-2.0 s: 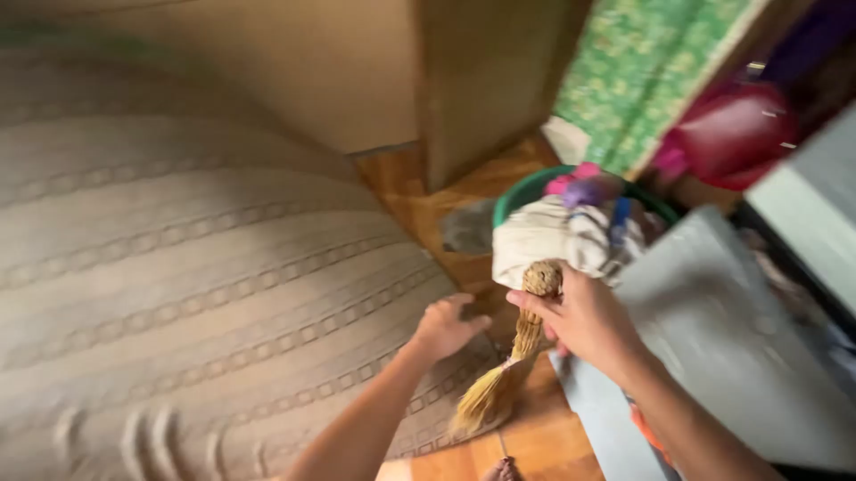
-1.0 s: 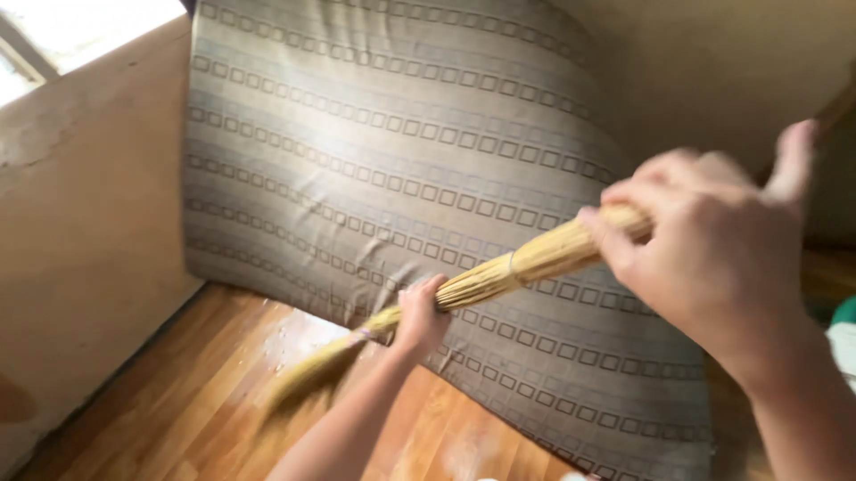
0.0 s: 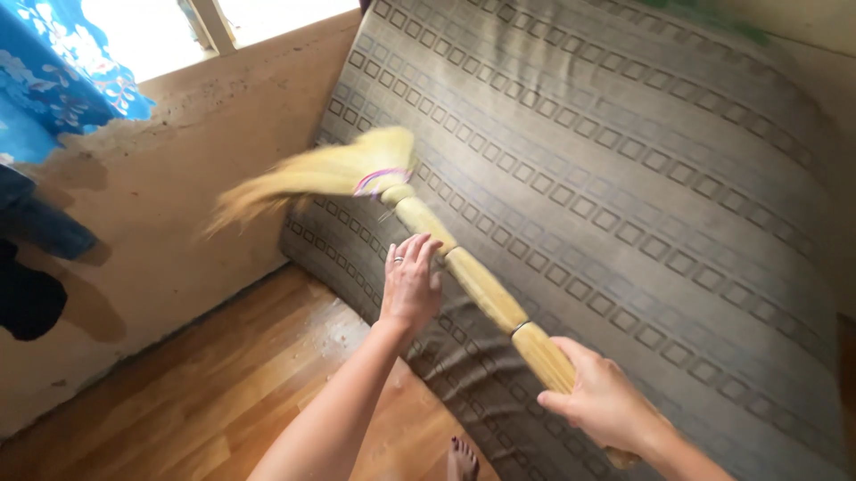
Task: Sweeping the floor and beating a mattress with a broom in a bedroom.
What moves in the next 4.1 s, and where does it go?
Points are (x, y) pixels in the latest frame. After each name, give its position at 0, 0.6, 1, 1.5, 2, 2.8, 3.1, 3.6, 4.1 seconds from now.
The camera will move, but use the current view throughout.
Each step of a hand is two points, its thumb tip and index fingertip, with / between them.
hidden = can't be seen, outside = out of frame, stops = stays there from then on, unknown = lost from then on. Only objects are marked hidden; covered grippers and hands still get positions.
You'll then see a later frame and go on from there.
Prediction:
straw broom: (421, 222) (488, 35) (432, 137) (388, 311) (376, 135) (381, 277) (426, 327) (479, 341) (571, 120)
left hand: (437, 274)/(440, 245) (410, 226)/(402, 199) (393, 230)/(385, 206) (354, 258)/(345, 235) (334, 267)/(323, 247) (306, 283)/(296, 264) (328, 272)/(321, 254) (387, 271)/(381, 253) (422, 253)/(417, 233)
right hand: (535, 398)/(540, 351) (511, 180)/(537, 125) (467, 226)/(480, 182) (457, 359)/(445, 332) (438, 268)/(450, 216) (435, 315)/(432, 300) (523, 392)/(495, 353) outside/(588, 438) (555, 269)/(594, 228)

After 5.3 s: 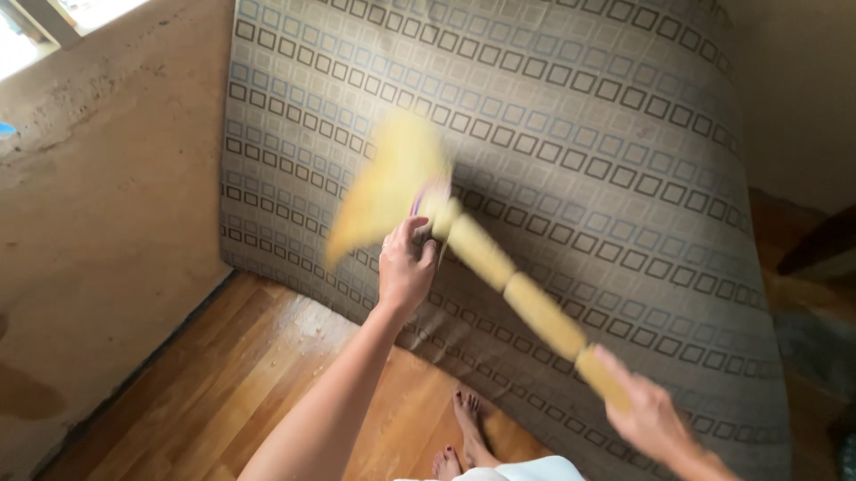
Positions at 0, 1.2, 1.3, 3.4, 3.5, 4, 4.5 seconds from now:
straw broom: (475, 249) (550, 420) (552, 446) outside outside outside outside
left hand: (431, 242)/(423, 220) (516, 333)/(511, 307) (527, 339)/(522, 313) outside/(747, 471) outside/(762, 472) (767, 459)/(771, 428) outside/(830, 453)
right hand: (610, 403)/(597, 346) outside outside outside outside outside outside

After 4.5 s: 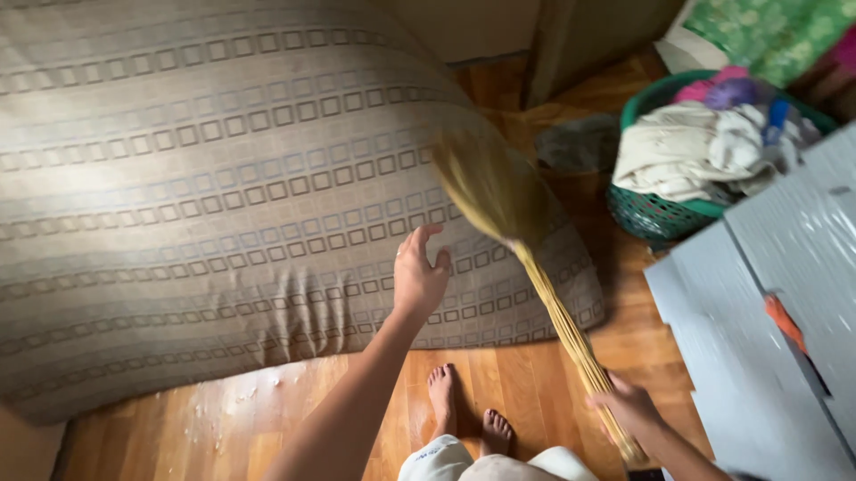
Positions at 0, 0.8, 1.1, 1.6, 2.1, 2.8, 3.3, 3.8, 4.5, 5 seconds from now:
straw broom: (538, 278) (558, 168) (511, 222) (586, 236) (483, 10) (472, 104) (535, 138) (495, 196) (577, 249) (579, 342)
left hand: (442, 252)/(436, 229) (505, 258)/(502, 232) (492, 238)/(491, 212) (478, 201)/(475, 177) (428, 137)/(424, 117) (408, 106)/(407, 87) (457, 118)/(459, 100) (480, 158)/(482, 139) (507, 209)/(510, 189) (485, 215)/(486, 195)
right hand: (588, 396)/(588, 378) (588, 302)/(587, 279) (551, 303)/(552, 296) (649, 356)/(659, 343) (510, 91)/(513, 96) (488, 157)/(496, 148) (529, 206)/(543, 207) (515, 306)/(523, 290) (625, 397)/(606, 388) (626, 404)/(606, 408)

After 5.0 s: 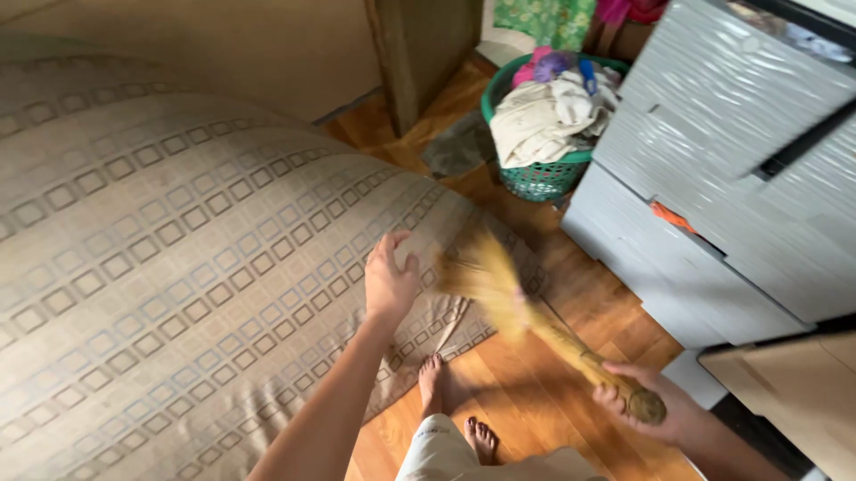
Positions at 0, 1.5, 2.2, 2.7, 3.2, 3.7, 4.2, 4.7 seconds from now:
straw broom: (546, 327) (359, 375) outside outside outside outside outside outside
left hand: (412, 256)/(405, 236) (102, 464)/(76, 451) outside outside outside outside outside outside
right hand: (609, 363)/(595, 374) (337, 361)/(341, 363) (146, 406)/(134, 414) (10, 410)/outside outside outside outside outside

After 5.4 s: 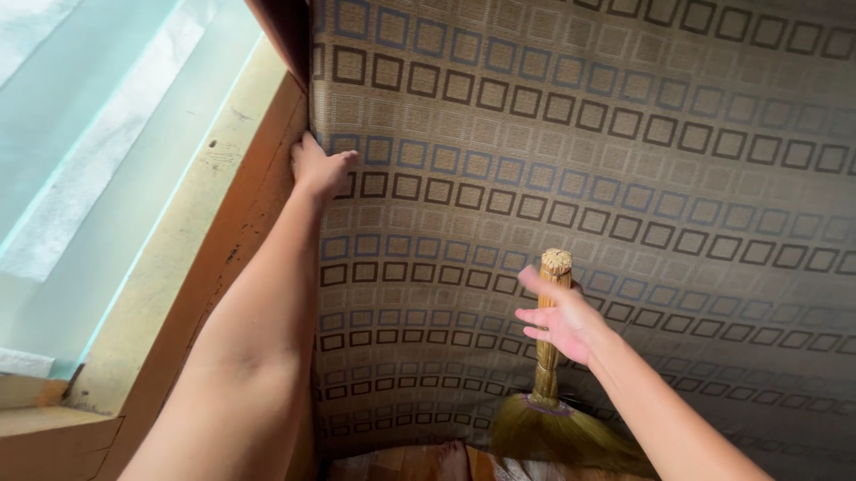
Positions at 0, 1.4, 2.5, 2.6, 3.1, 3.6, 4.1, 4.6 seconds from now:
straw broom: (547, 371) (548, 364) hidden hidden hidden outside outside outside
beige mattress with square pattern: (588, 214) (611, 212) (847, 293) outside (835, 314) (834, 321) (852, 327) (804, 315)
left hand: (356, 153)/(310, 132) (362, 279)/(351, 217) outside outside outside outside outside outside
right hand: (542, 267)/(550, 277) (629, 117)/(643, 79) unknown

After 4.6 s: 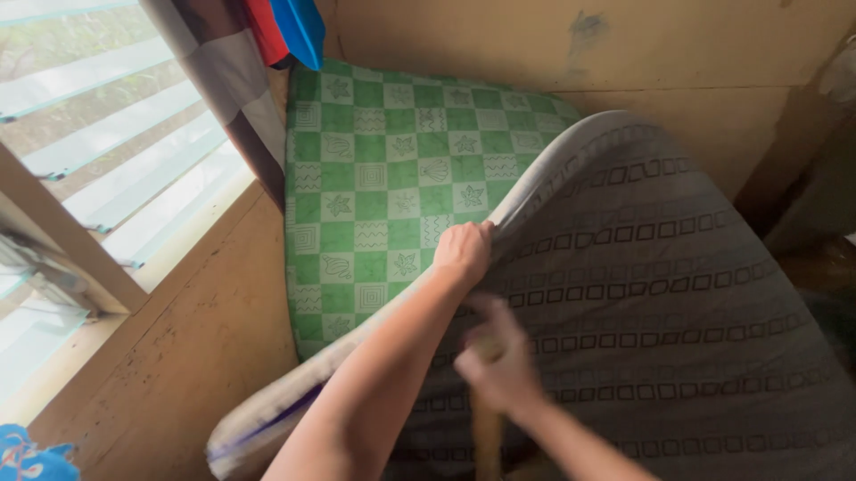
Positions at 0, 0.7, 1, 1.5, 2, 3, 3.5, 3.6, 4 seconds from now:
straw broom: (488, 448) (660, 430) (716, 468) outside outside hidden hidden hidden hidden
beige mattress with square pattern: (582, 321) (573, 388) (571, 447) outside outside outside outside outside outside
left hand: (481, 233)/(483, 237) (438, 448)/(457, 430) outside outside outside outside outside outside outside
right hand: (467, 354)/(470, 309) (605, 275)/(609, 211) (636, 320)/(642, 295) outside outside unknown

